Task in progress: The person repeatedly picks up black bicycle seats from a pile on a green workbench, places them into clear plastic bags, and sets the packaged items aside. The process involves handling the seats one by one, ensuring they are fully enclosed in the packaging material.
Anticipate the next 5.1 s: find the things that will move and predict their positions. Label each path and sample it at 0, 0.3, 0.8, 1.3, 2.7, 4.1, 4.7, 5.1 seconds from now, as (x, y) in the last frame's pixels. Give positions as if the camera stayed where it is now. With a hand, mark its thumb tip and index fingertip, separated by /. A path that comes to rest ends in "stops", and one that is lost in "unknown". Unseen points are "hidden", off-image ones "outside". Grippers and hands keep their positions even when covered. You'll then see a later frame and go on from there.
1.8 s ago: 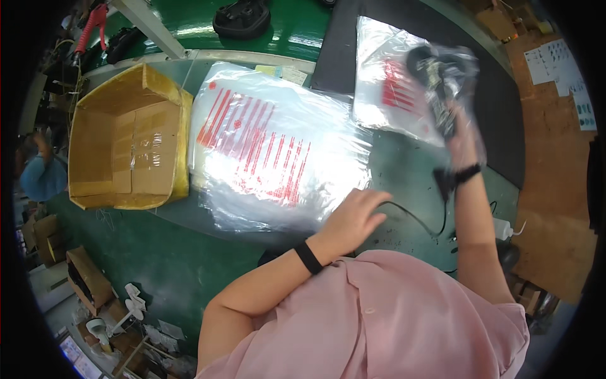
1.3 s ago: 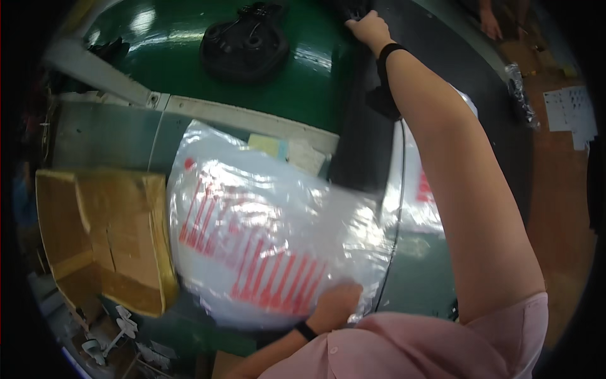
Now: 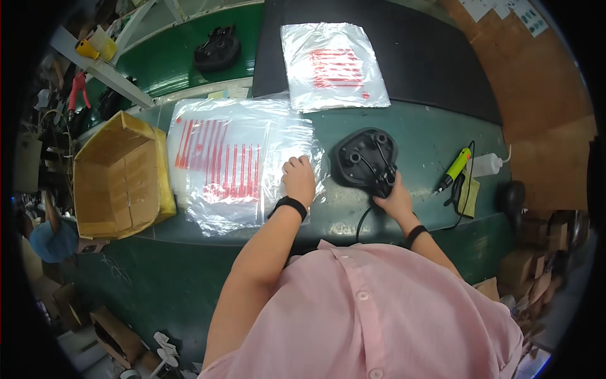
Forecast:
black bicycle seat: (366, 163) (403, 142) (320, 105) (284, 152) (255, 158) (442, 17) stops
clear plastic bag with red print: (248, 166) (255, 167) (255, 170) (254, 182) (260, 198) (442, 17) stops
black bicycle seat: (217, 50) (217, 50) (217, 50) (217, 50) (217, 50) (217, 50) (225, 49) (272, 28)
left hand: (307, 174)/(300, 166) (281, 161)/(274, 171) (277, 160)/(272, 160) (244, 165)/(249, 165) (229, 167)/(239, 159) (232, 170)/(220, 152) (218, 165)/(208, 150) (304, 150)/(295, 132)
right hand: (378, 199)/(395, 173) (415, 178)/(373, 175) (394, 161)/(323, 171) (327, 194)/(337, 151) (309, 175)/(304, 147) (317, 24)/(312, 15) (265, 45)/(255, 34) (324, 64)/(294, 82)

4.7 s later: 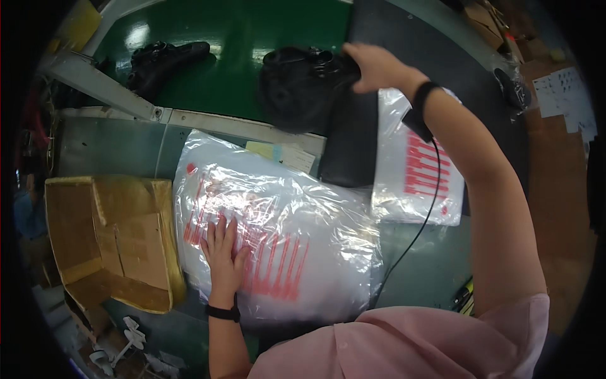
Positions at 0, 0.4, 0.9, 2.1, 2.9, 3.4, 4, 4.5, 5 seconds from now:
black bicycle seat: (305, 85) (452, 193) (512, 291) outside (396, 267) (336, 233) (358, 219) (318, 238) (480, 146)
clear plastic bag with red print: (279, 232) (279, 232) (279, 232) (279, 232) (278, 237) (269, 255) (282, 275) (316, 258) (476, 157)
left hand: (248, 249)/(234, 223) (386, 320)/(387, 302) (419, 368)/(437, 358) (303, 284)/(294, 260) (316, 268)/(307, 270) (332, 293)/(328, 288) (265, 288)/(270, 284) (337, 372)/(341, 366) (318, 317)/(319, 293)
right hand: (353, 83)/(343, 57) (460, 231)/(415, 240) (491, 329)/(465, 329) outside (397, 315)/(396, 299) (358, 318)/(354, 291) (372, 315)/(390, 293) (348, 324)/(354, 300) (494, 208)/(487, 199)

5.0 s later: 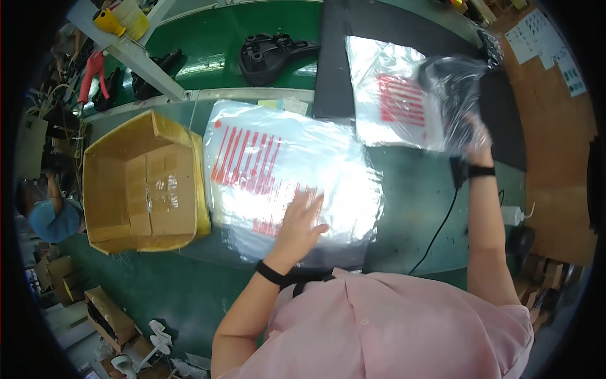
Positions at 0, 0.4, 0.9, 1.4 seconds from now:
black bicycle seat: (456, 93) (472, 33) stops
clear plastic bag with red print: (454, 102) (472, 34) stops
black bicycle seat: (273, 57) (273, 57) (287, 64) (401, 182)
left hand: (327, 229)/(323, 200) (275, 198)/(266, 172) (269, 179)/(253, 149) (382, 200)/(364, 112)
right hand: (463, 116)/(455, 113) (317, 54)/(305, 32) (328, 83)/(312, 105) (421, 210)/(381, 234)

